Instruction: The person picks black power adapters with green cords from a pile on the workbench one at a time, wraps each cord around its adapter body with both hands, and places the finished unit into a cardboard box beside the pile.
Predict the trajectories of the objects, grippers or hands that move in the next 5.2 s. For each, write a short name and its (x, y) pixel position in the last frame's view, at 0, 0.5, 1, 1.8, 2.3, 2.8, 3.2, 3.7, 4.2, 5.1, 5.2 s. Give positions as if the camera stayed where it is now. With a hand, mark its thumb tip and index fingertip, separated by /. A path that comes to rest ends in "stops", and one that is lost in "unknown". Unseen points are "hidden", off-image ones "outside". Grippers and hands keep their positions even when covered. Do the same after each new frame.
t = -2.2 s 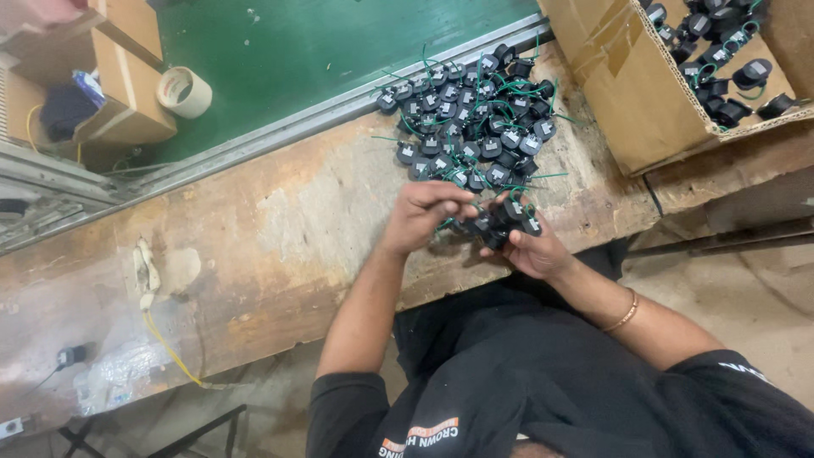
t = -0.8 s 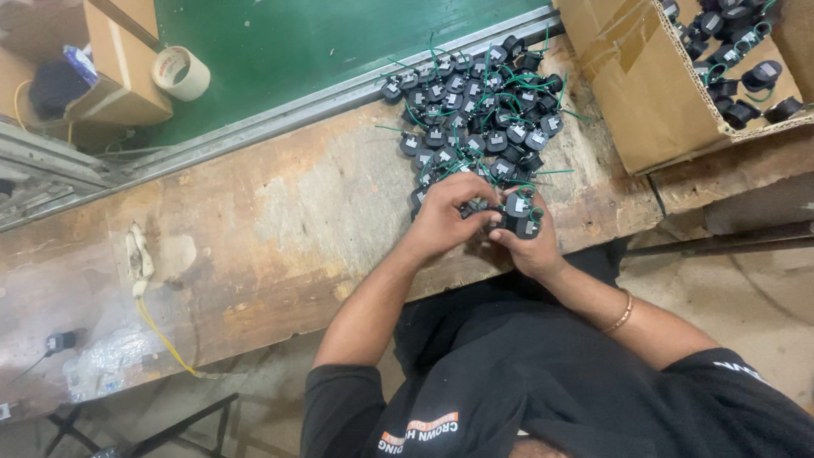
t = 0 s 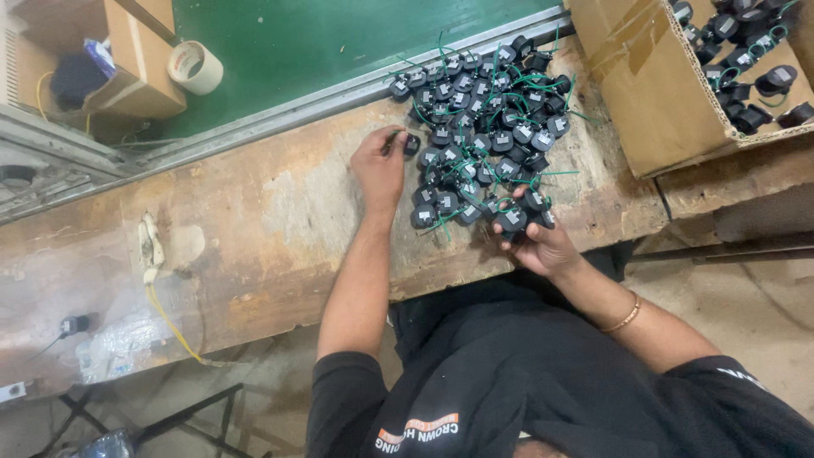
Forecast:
bunch of black power adapters: (524, 212) (533, 214) (532, 211) (529, 219) (529, 216) (554, 271) (776, 26) (711, 20) hidden hidden hidden
black power adapter with green cord: (411, 145) (505, 235) (506, 231) (495, 232) (499, 234) (523, 275) hidden hidden hidden hidden hidden
black power adapter with green cord: hidden hidden hidden hidden hidden hidden hidden (449, 174) (433, 168) (497, 246) (493, 245)
left hand: (403, 134)/(401, 126) (501, 221)/(514, 208) (491, 221)/(502, 217) (503, 221)/(486, 207) (474, 178)/(459, 174) (444, 162)/(431, 148) (443, 165)/(438, 156) (441, 164)/(443, 159) (435, 154)/(435, 143) (504, 227)/(506, 216) (501, 226)/(508, 215)
right hand: (533, 229)/(519, 194) (515, 237)/(518, 194) (521, 229)/(517, 189) (495, 238)/(516, 202) (517, 239)/(519, 200) (557, 307)/(537, 259) (759, 52)/outside outside unknown

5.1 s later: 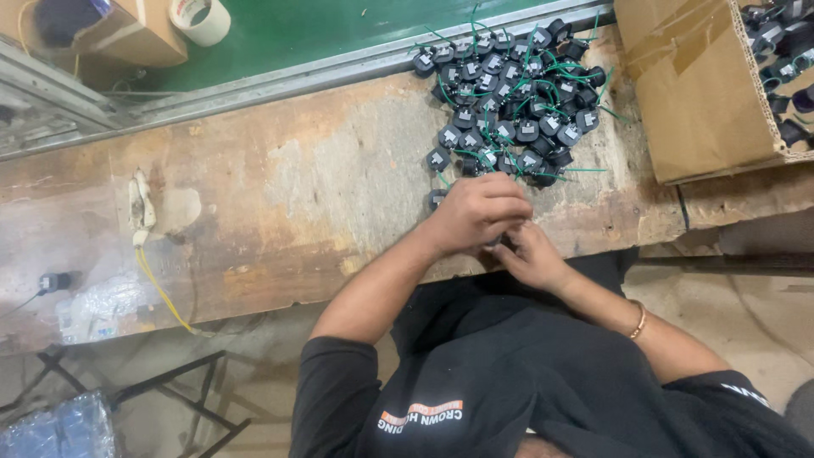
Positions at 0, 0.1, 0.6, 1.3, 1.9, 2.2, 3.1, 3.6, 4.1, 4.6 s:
black power adapter with green cord: (506, 239) (503, 238) (511, 225) (508, 233) (522, 222) (520, 227) (507, 253) (512, 234) hidden hidden
black power adapter with green cord: hidden hidden hidden hidden hidden hidden (464, 188) (443, 157) (515, 231) (507, 236)
left hand: (519, 221)/(523, 210) (516, 220)/(525, 209) (513, 218)/(520, 207) (517, 231)/(510, 208) (503, 214)/(515, 191) (502, 242)/(542, 208) (446, 210)/(465, 199) (439, 151)/(443, 138) (507, 215)/(516, 204) (507, 214)/(491, 197)
right hand: (490, 247)/(490, 232) (492, 249)/(490, 233) (501, 238)/(500, 225) (494, 242)/(499, 231) (511, 236)/(501, 224) (520, 243)/(506, 243) (488, 256)/(483, 231) (491, 242)/(493, 208) (496, 243)/(499, 220) (493, 242)/(499, 228)

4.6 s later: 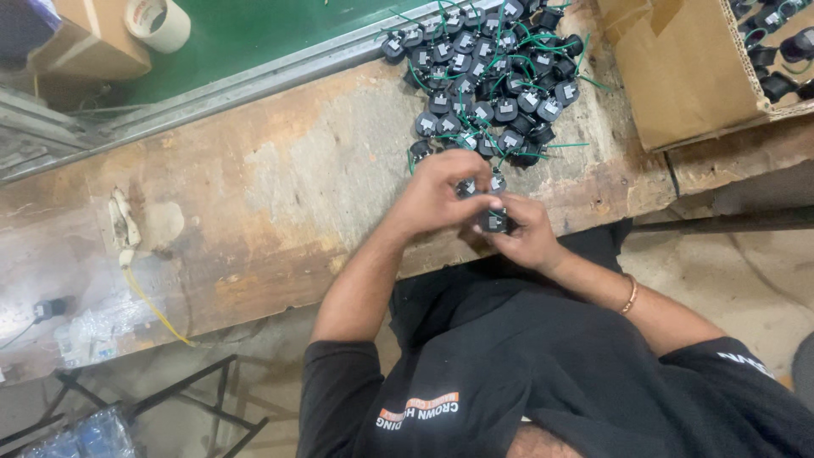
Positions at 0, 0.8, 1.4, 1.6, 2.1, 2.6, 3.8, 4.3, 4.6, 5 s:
black power adapter with green cord: (495, 221) (510, 216) hidden hidden hidden (527, 203) hidden hidden hidden hidden
black power adapter with green cord: (420, 151) (424, 149) (494, 220) (502, 215) (498, 217) (515, 199) hidden hidden hidden hidden
black power adapter with green cord: (417, 180) (417, 180) (417, 180) (417, 180) (417, 180) (417, 180) (384, 167) (471, 207) (486, 220) (483, 222)
left hand: (492, 199)/(474, 183) (420, 159)/(420, 151) (495, 196)/(504, 187) (492, 207)/(502, 196) (499, 208)/(491, 197) (441, 194)/(457, 167) (405, 165)/(406, 148) (479, 194)/(486, 184) (496, 197)/(512, 188) (505, 205)/(499, 188)
right hand: (482, 228)/(486, 213) (492, 219)/(490, 216) (479, 240)/(483, 202) (482, 229)/(492, 202) (484, 227)/(492, 204) (503, 215)/(521, 199) unknown

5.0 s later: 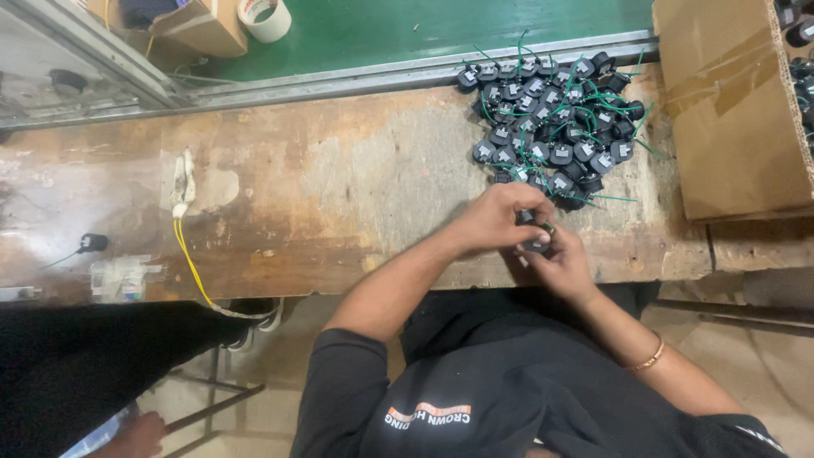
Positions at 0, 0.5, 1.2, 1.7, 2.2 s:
black power adapter with green cord: (537, 242) (536, 244) hidden hidden (542, 261)
black power adapter with green cord: (504, 156) (505, 157) (529, 247) (536, 245) (529, 251)
left hand: (543, 239)/(541, 222) (502, 168)/(506, 151) (537, 228)/(549, 221) (542, 244)/(537, 227) (497, 175)/(517, 140)

